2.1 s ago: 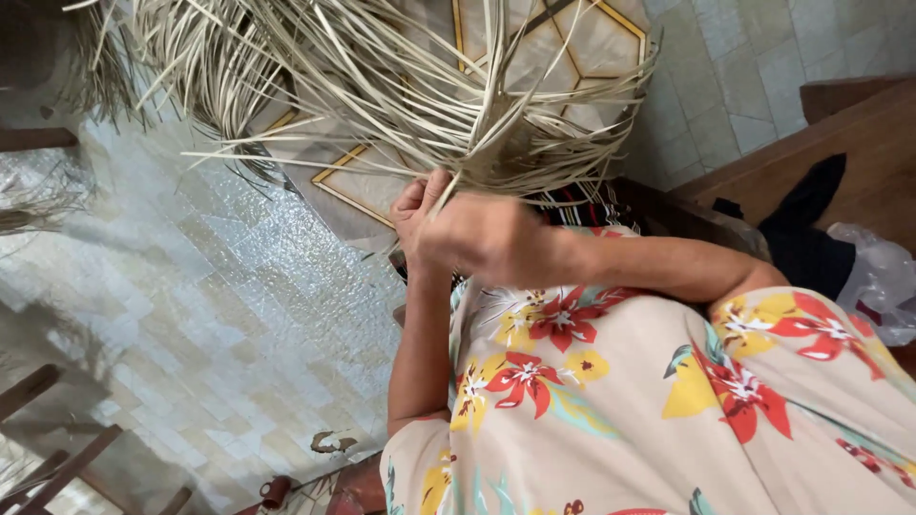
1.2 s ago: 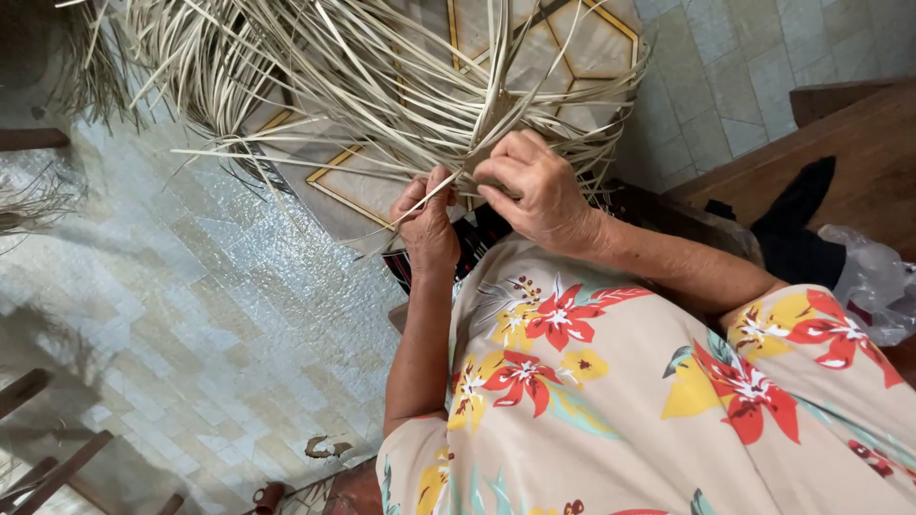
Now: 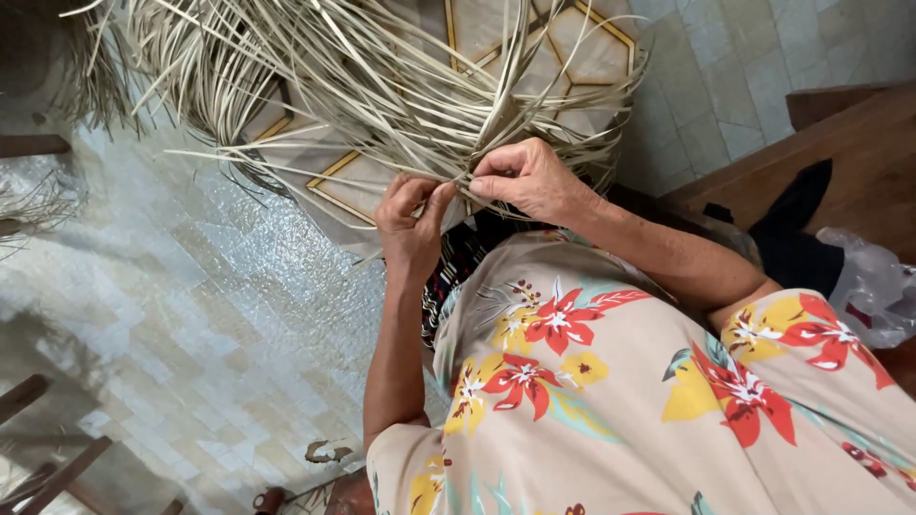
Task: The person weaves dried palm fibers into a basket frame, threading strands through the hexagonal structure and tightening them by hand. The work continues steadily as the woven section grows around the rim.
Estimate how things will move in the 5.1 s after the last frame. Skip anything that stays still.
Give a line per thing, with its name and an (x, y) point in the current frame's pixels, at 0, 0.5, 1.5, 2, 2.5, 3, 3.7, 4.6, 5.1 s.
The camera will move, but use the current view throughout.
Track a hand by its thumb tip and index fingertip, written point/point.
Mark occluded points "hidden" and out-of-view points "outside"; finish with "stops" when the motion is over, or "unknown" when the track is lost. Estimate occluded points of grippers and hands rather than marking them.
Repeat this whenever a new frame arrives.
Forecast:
woven palm piece with long loose fibers: (491, 122) (485, 127) (477, 108) (484, 101) (491, 118) (498, 121) stops
left hand: (452, 182)/(446, 189) (453, 192)/(451, 197) (456, 183)/(458, 186) (458, 185)/(451, 192) (447, 178)/(456, 180) (457, 175)/(458, 174) (460, 179)/(462, 179) (458, 180)/(460, 195) (460, 181)/(463, 181)
right hand: (470, 186)/(468, 187) (465, 186)/(462, 185) (432, 173)/(443, 176) (431, 171)/(438, 174) (455, 199)/(468, 198) (476, 188)/(489, 189) (482, 187)/(463, 197) (454, 204)/(462, 197) (473, 188)/(480, 171)

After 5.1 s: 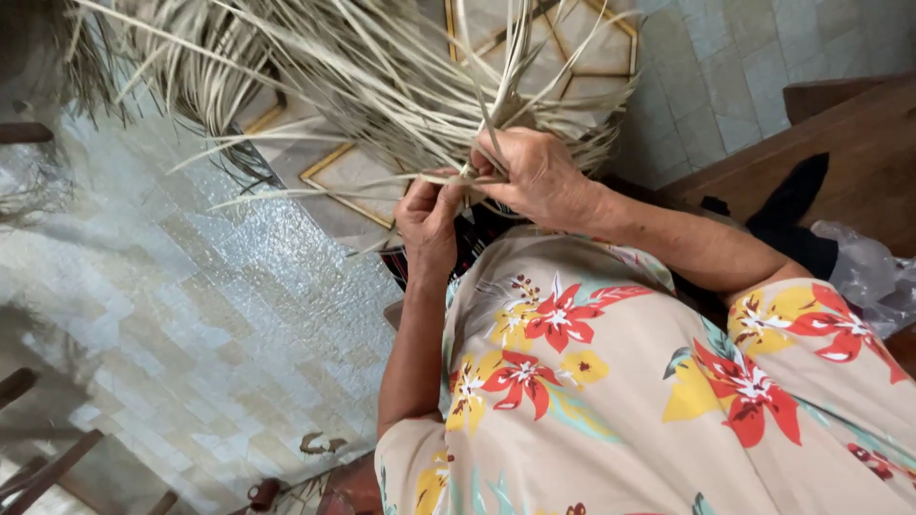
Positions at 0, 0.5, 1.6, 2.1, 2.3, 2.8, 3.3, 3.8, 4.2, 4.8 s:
woven palm piece with long loose fibers: (499, 113) (499, 119) (493, 111) (494, 116) (500, 122) (508, 127) (504, 134) (498, 131) (499, 138) (496, 143)
left hand: (458, 179)/(461, 179) (462, 181)/(465, 180) (468, 184)/(470, 184) (468, 185)/(470, 185) (464, 181)/(475, 182) (465, 180)/(474, 183) (465, 182)/(469, 181) (475, 188)/(477, 186) (474, 189)/(475, 199) (464, 188)/(466, 195)
right hand: (471, 186)/(479, 170) (484, 186)/(492, 181) (468, 180)/(455, 171) (457, 161)/(476, 161) (477, 196)/(494, 194) (496, 189)/(515, 187) (486, 206)/(481, 205) (488, 170)/(463, 171) (500, 135)/(507, 66) (523, 182)/(533, 174)

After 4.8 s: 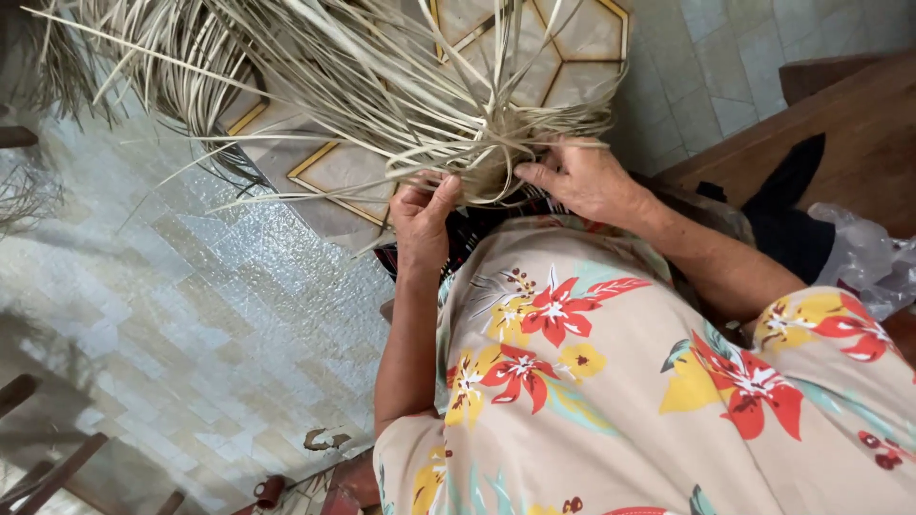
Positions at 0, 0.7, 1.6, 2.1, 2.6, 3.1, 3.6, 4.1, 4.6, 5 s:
woven palm piece with long loose fibers: (487, 132) (436, 120) (438, 101) (460, 121) (467, 116) (474, 117) (469, 121) stops
left hand: (455, 179)/(457, 186) (418, 172)/(419, 186) (426, 163)/(418, 161) (434, 158)/(438, 166) (436, 166)/(431, 172) (413, 215)/(407, 233) (432, 200)/(406, 200) (413, 173)/(403, 185) (344, 217)/(314, 229) (425, 191)/(421, 191)
right hand: (516, 171)/(526, 163) (469, 228)/(497, 225) (434, 172)/(415, 164) (378, 289)/(380, 279) (450, 192)/(475, 180) (447, 186)/(483, 195) (448, 191)/(476, 202) stops

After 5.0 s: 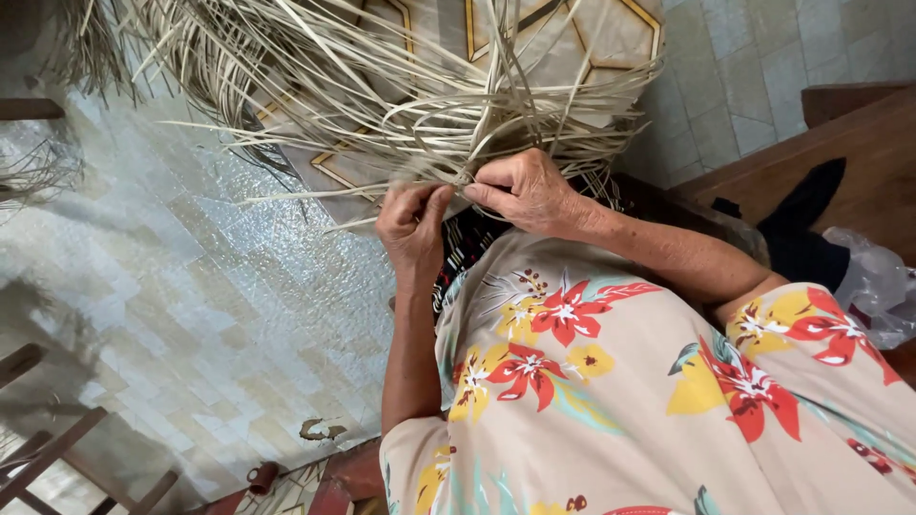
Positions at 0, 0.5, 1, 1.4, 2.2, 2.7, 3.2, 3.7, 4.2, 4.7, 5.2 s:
woven palm piece with long loose fibers: (497, 123) (496, 125) (498, 111) (500, 106) (499, 111) (501, 119) (507, 110) (507, 106) (502, 121) (505, 116) (505, 114)
left hand: (447, 185)/(443, 186) (456, 190)/(456, 187) (457, 181)/(462, 178) (456, 178)/(456, 172) (453, 177)/(460, 174) (457, 174)/(461, 171) (468, 173)/(471, 170) (463, 174)/(470, 174) (456, 172)/(463, 173) (470, 176)/(472, 174) (471, 173)/(474, 174)
right hand: (470, 185)/(495, 200) (469, 185)/(486, 193) (441, 186)/(454, 182) (441, 179)/(457, 184) (461, 203)/(463, 208) (482, 183)/(484, 183) (478, 168)/(463, 177) (468, 176)/(457, 173) (470, 228)/(482, 224) (482, 193)/(494, 186) (474, 170)/(440, 159)

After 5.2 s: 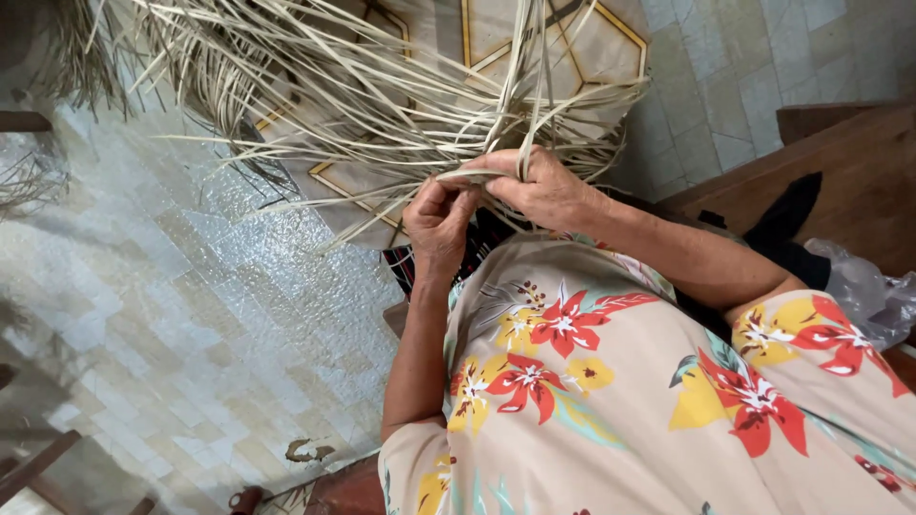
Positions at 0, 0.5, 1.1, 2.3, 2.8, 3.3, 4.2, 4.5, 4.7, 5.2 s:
woven palm piece with long loose fibers: (504, 124) (491, 118) (491, 119) (483, 114) (493, 131) (496, 134) (494, 134) (494, 128) (494, 127) (494, 139)
left hand: (471, 182)/(473, 183) (450, 182)/(460, 193) (470, 193)/(469, 188) (458, 185)/(467, 186) (455, 185)/(462, 192) (463, 184)/(467, 191) (471, 185)/(471, 200) (458, 184)/(461, 190) (460, 185)/(462, 186) (464, 185)/(460, 197)
right hand: (475, 178)/(441, 167) (470, 167)/(454, 167) (458, 187)/(471, 189) (443, 178)/(455, 172) (471, 209)/(483, 208) (486, 195)/(489, 197) (487, 171)/(470, 163) (467, 177)/(475, 173) (453, 183)/(456, 174) (498, 209)/(510, 175)

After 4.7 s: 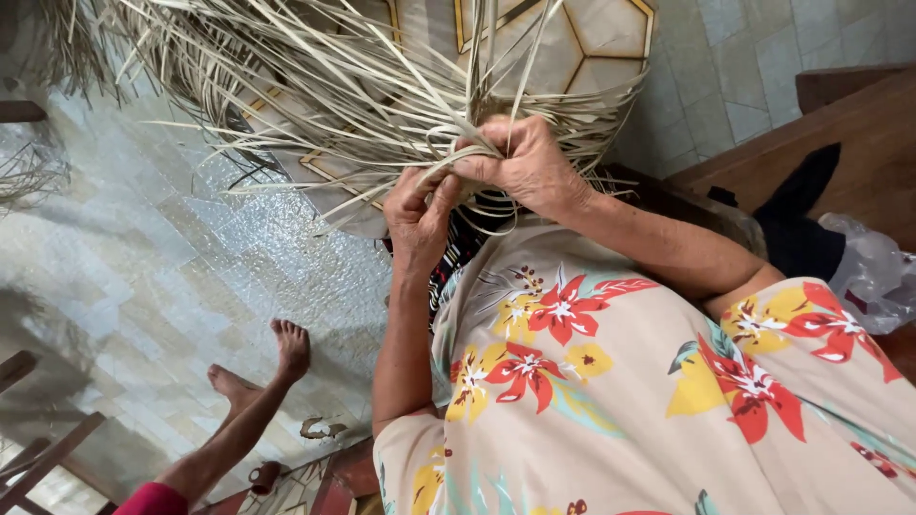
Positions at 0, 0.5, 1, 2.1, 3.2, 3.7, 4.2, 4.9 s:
woven palm piece with long loose fibers: (487, 112) (488, 124) (489, 128) (485, 128) (428, 100) (431, 83) (433, 94) (438, 99)
left hand: (453, 173)/(455, 175) (457, 174)/(454, 185) (462, 174)/(425, 165) (466, 191)/(448, 192) (413, 161)/(424, 194) (431, 150)/(415, 151) (422, 147)/(425, 163) (414, 208)/(396, 200)
right hand: (445, 172)/(448, 162) (492, 200)/(505, 162) (483, 240)/(480, 194) (474, 203)/(483, 202) (443, 67)/(510, 75) (426, 151)/(416, 147) (414, 202)/(389, 183) (440, 167)/(455, 185)

